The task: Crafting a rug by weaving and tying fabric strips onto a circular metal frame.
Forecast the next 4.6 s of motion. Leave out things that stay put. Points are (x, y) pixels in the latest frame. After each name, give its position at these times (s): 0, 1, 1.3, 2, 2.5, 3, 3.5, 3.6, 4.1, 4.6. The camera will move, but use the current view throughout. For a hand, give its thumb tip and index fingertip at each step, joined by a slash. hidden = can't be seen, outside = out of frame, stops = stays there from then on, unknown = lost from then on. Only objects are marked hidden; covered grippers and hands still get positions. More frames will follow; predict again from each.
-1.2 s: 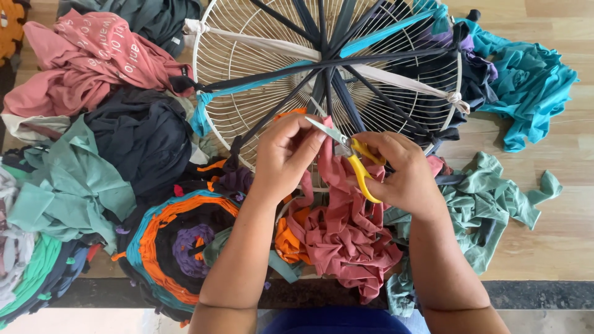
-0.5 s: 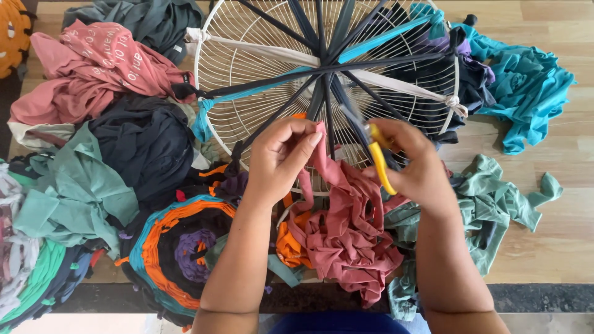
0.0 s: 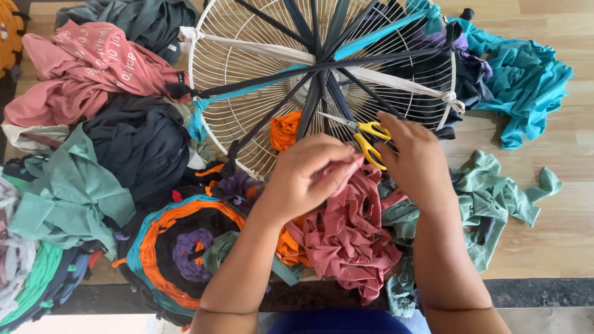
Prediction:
pink fabric strip: (345, 173) (360, 178) (370, 191) (373, 182) (372, 180) (369, 180) (375, 169) (375, 169) (374, 172) (372, 176)
left hand: (355, 168)/(355, 165) (340, 190)/(338, 188) (352, 173)/(365, 169) (369, 180)/(370, 170) (364, 181)/(363, 170) (363, 178)/(364, 169) (362, 179)/(363, 154) (363, 180)/(363, 169) (366, 174)/(366, 164) (370, 173)/(367, 163)
right hand: (378, 147)/(381, 115) (404, 155)/(408, 149) (396, 184)/(399, 174) (385, 175)/(383, 170) (385, 176)/(381, 174) (382, 176)/(379, 170) (394, 155)/(393, 151) (394, 157)/(392, 152) (388, 161)/(388, 154) (383, 167)/(383, 156)

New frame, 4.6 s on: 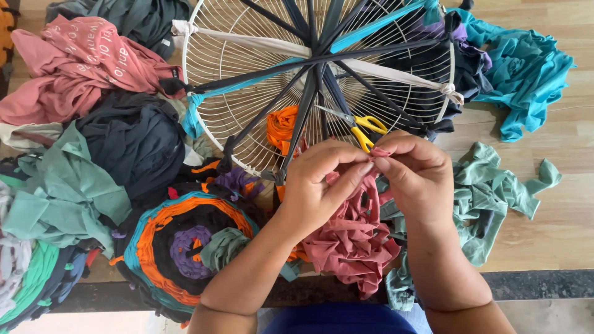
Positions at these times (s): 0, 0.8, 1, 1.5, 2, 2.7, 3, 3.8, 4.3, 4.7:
yellow-handled scissors: (355, 123) (355, 123) (355, 123) (355, 123) (355, 123) (355, 123) (355, 120) (402, 117) (397, 134) (401, 131)
pink fabric strip: (370, 170) (367, 169) (365, 170) (367, 174) (367, 174) (331, 168) (328, 164) (366, 167) stops
left hand: (368, 167)/(365, 157) (363, 165)/(358, 154) (358, 164)/(350, 157) (362, 168)/(356, 161) (364, 177)/(362, 166) (337, 152)/(339, 148) (333, 150)/(335, 144) (360, 166)/(362, 156) (361, 170)/(364, 158) (360, 171)/(365, 163)
right hand: (381, 161)/(382, 150) (377, 162)/(376, 154) (371, 161)/(373, 153) (374, 169)/(377, 162) (382, 166)/(376, 164) (381, 141)/(382, 126) (369, 145)/(367, 135) (374, 160)/(403, 112) (372, 161)/(404, 122) (375, 166)/(405, 125)

